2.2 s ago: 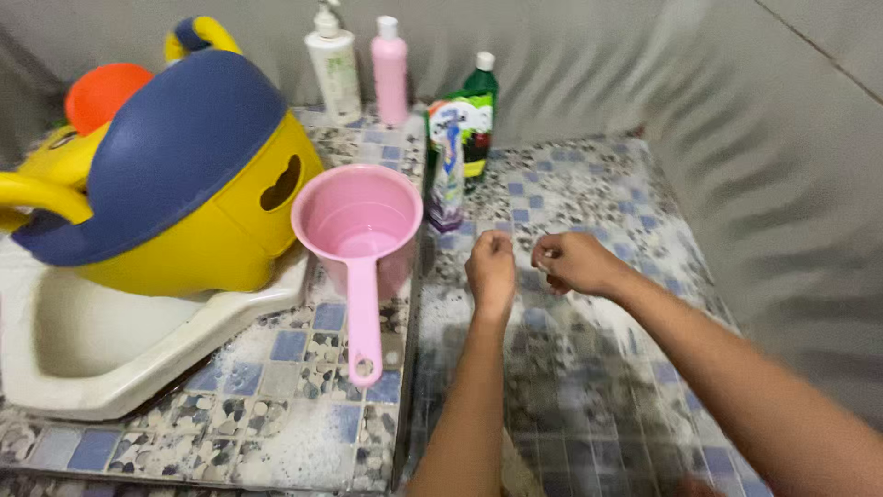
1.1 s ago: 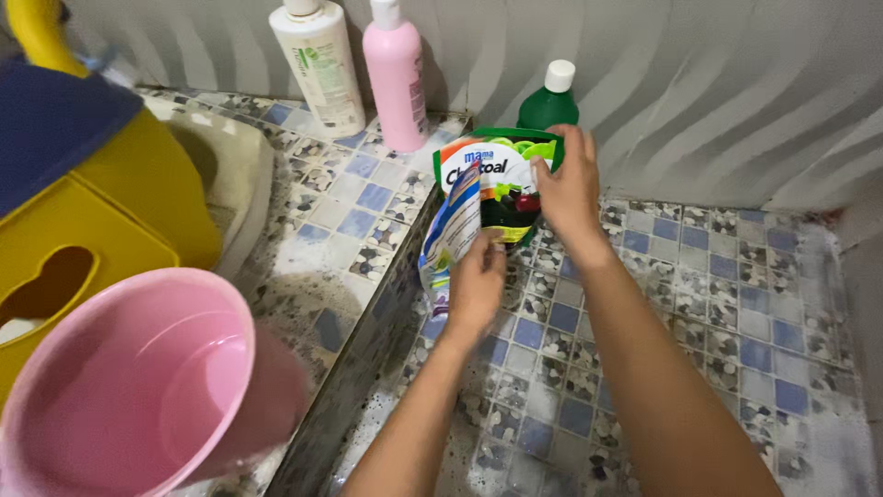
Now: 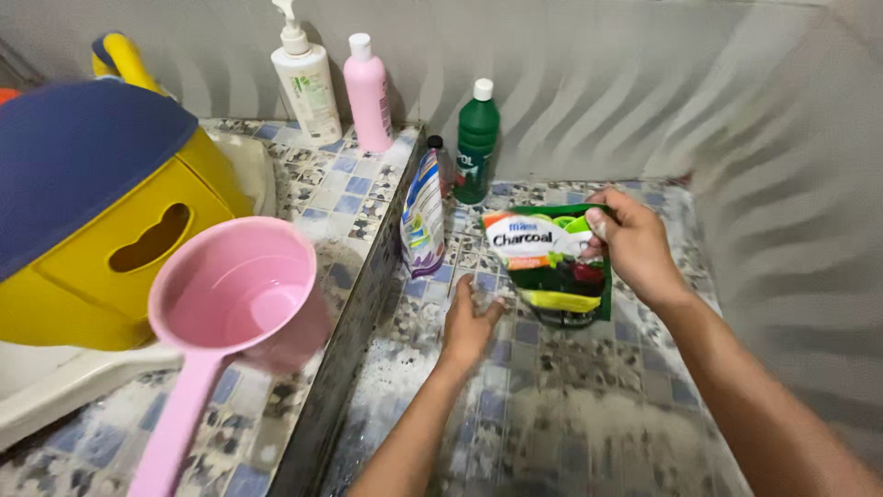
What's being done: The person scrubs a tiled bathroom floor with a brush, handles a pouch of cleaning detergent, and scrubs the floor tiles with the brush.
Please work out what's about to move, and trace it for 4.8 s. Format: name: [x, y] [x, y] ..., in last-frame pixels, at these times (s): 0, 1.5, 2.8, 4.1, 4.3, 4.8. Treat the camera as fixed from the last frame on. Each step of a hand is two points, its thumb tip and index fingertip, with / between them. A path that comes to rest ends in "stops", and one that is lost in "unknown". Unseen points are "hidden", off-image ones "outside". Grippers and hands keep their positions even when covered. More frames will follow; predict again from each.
green Mama Charcoal detergent pouch: [555, 262] outside outside outside outside outside
left hand: [499, 298]/[472, 272] outside outside outside outside outside
right hand: [592, 210]/[585, 213] outside outside outside outside outside

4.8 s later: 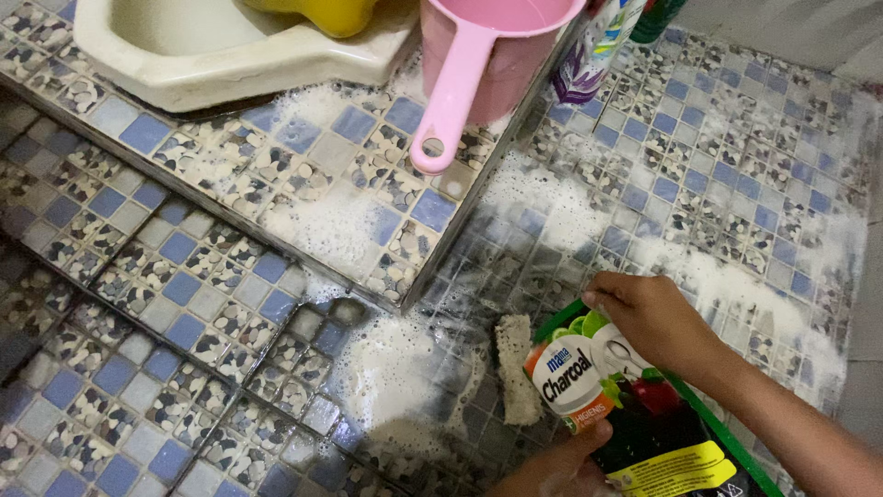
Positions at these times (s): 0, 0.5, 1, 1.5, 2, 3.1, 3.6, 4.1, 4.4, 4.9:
green Mama Charcoal detergent pouch: [629, 411] [629, 407] [629, 407] [632, 400] [636, 412] [646, 386] [618, 298] [612, 202] [615, 132] [642, 60]
left hand: [589, 418]/[618, 421] [590, 422]/[625, 413] [596, 418]/[622, 415] [590, 415]/[630, 412] [597, 422]/[619, 420] [622, 392]/[614, 367] [600, 313]/[597, 292] [592, 213]/[584, 200] [565, 142]/[546, 127] [513, 198]/[518, 188]
right hand: [583, 296]/[589, 301] [582, 293]/[585, 295] [578, 295]/[583, 297] [585, 290]/[586, 289] [582, 298]/[585, 298] [706, 305]/[709, 325] [696, 270]/[694, 264] [704, 171]/[694, 189] [694, 92]/[687, 106] [703, 32]/[703, 30]

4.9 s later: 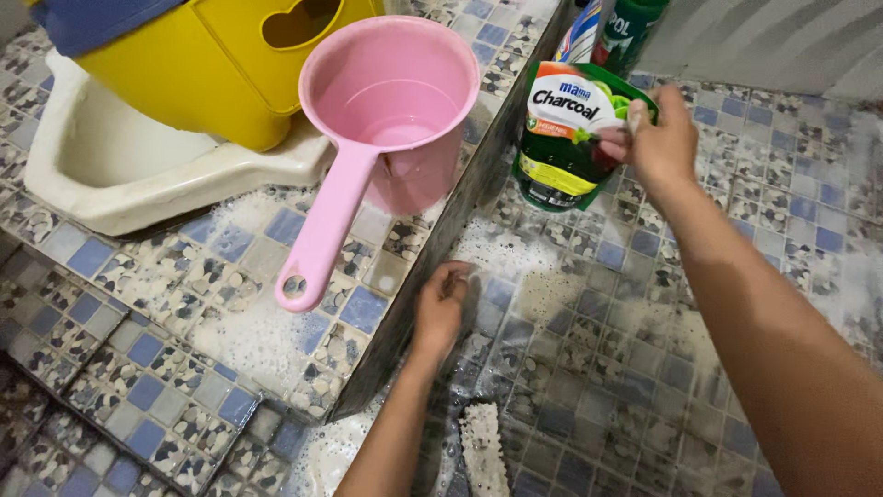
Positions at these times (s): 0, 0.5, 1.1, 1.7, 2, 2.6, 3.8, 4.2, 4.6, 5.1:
green Mama Charcoal detergent pouch: [575, 135] [554, 154] stops
scrub brush with white bristles: [483, 449] [483, 449] [472, 449] [470, 459] [475, 457] [563, 490] outside outside outside outside
left hand: [463, 281]/[469, 270] [466, 349]/[475, 337] [449, 484]/[461, 460] outside/[466, 467] [431, 487]/[450, 445] [491, 485]/[506, 459] outside outside outside outside
right hand: [634, 103]/[634, 100] [557, 321]/[560, 317] [500, 438]/[500, 428] [502, 468]/[480, 459] [501, 457]/[471, 453] [584, 494]/[593, 481] outside outside outside outside

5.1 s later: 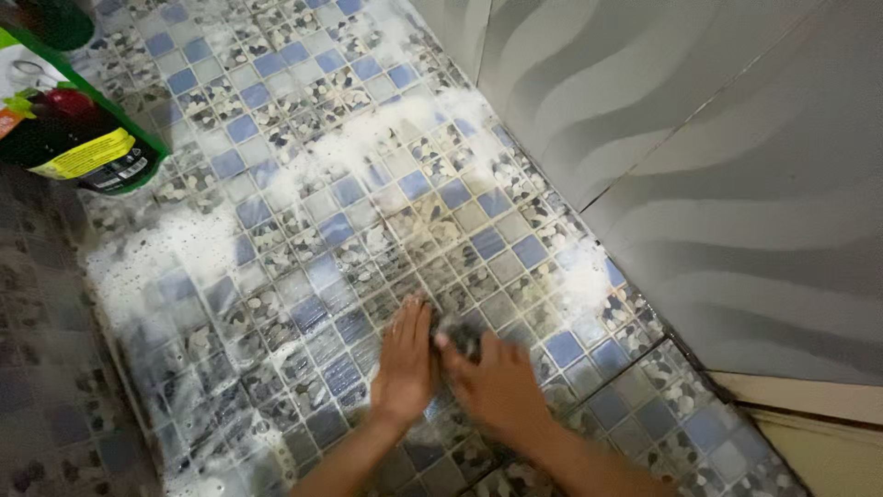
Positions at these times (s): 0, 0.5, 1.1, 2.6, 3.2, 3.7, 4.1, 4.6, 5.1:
scrub brush with white bristles: [469, 345] [466, 342] [480, 324] [622, 290] [619, 266] [551, 193] [647, 290] [564, 188] [554, 187]
left hand: [430, 342]/[423, 303] [430, 339]/[427, 299] [434, 332]/[422, 297] [440, 325]/[429, 282] [443, 318]/[431, 275] [480, 292]/[476, 254] [482, 278]/[482, 241] [505, 247]/[504, 214] [501, 252]/[499, 216]
right hand: [457, 348]/[464, 319] [459, 350]/[448, 316] [470, 324]/[482, 333] [602, 309]/[612, 274] [592, 283]/[603, 237] [527, 210]/[535, 175] [620, 313]/[637, 281] [543, 211]/[547, 177] [534, 207]/[539, 173]

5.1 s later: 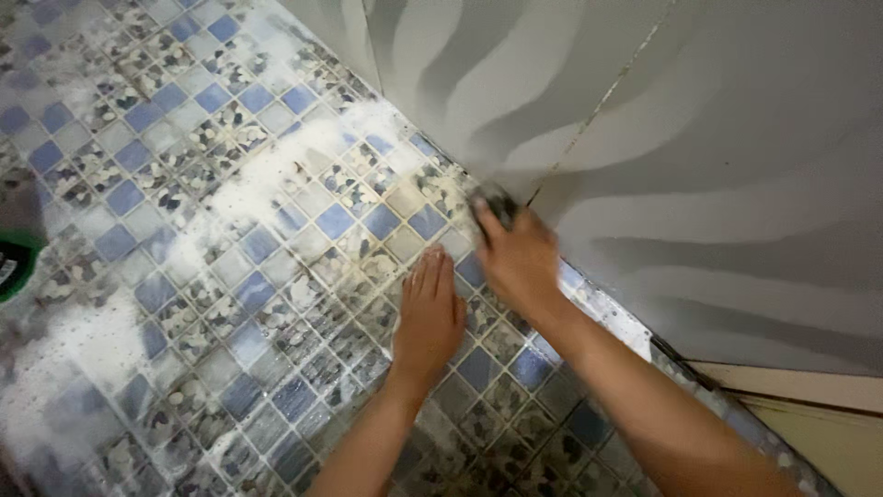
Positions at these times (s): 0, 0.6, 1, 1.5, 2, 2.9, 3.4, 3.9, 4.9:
scrub brush with white bristles: [498, 214] [602, 304] [500, 212] [557, 265] [645, 339] [574, 302] [547, 328] [473, 343] [418, 430]
left hand: [453, 294]/[444, 254] [456, 293]/[449, 255] [453, 296]/[447, 257] [455, 299]/[447, 260] [455, 307]/[449, 270] [380, 435]/[383, 395] [378, 417]/[386, 375] [368, 413]/[371, 370] [374, 416]/[374, 373]
right hand: [481, 238]/[479, 201] [580, 330]/[592, 294] [482, 236]/[482, 198] [533, 279]/[535, 246] [618, 369]/[629, 327] [551, 327]/[558, 295] [531, 351]/[535, 306] [455, 383]/[457, 357] [424, 434]/[420, 415]

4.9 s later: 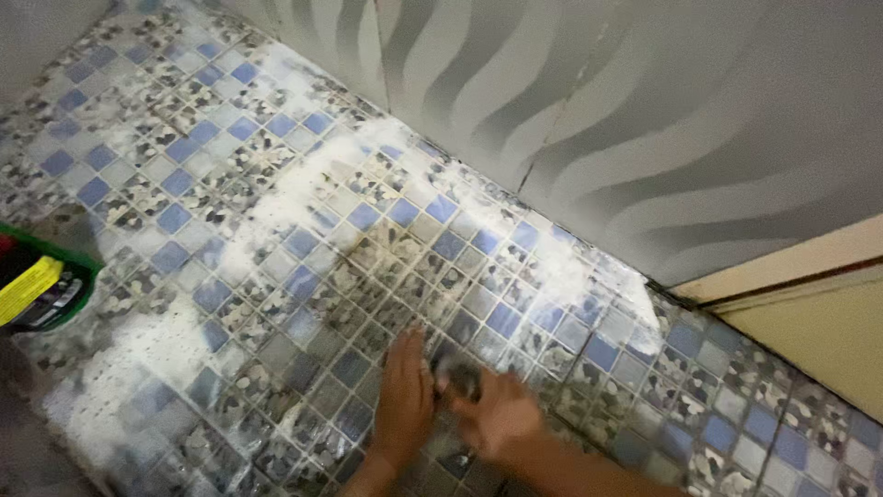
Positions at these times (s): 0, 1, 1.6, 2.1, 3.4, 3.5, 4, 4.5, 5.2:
scrub brush with white bristles: [462, 381] [637, 318] [580, 240] [555, 236] [668, 353] [609, 313] [740, 352] [655, 320] [659, 326]
left hand: [423, 369]/[417, 333] [481, 338]/[472, 304] [509, 313]/[506, 282] [525, 310]/[519, 277] [548, 320]/[546, 285] [551, 320]/[547, 285] [541, 313]/[541, 285] [546, 315]/[543, 281] [546, 309]/[551, 275]
right hand: [468, 383]/[461, 369] [626, 365]/[616, 310] [560, 259]/[568, 231] [539, 265]/[545, 231] [650, 375]/[665, 333] [590, 334]/[591, 300] [710, 354]/[750, 325] [636, 330]/[649, 309] [639, 342]/[650, 309]

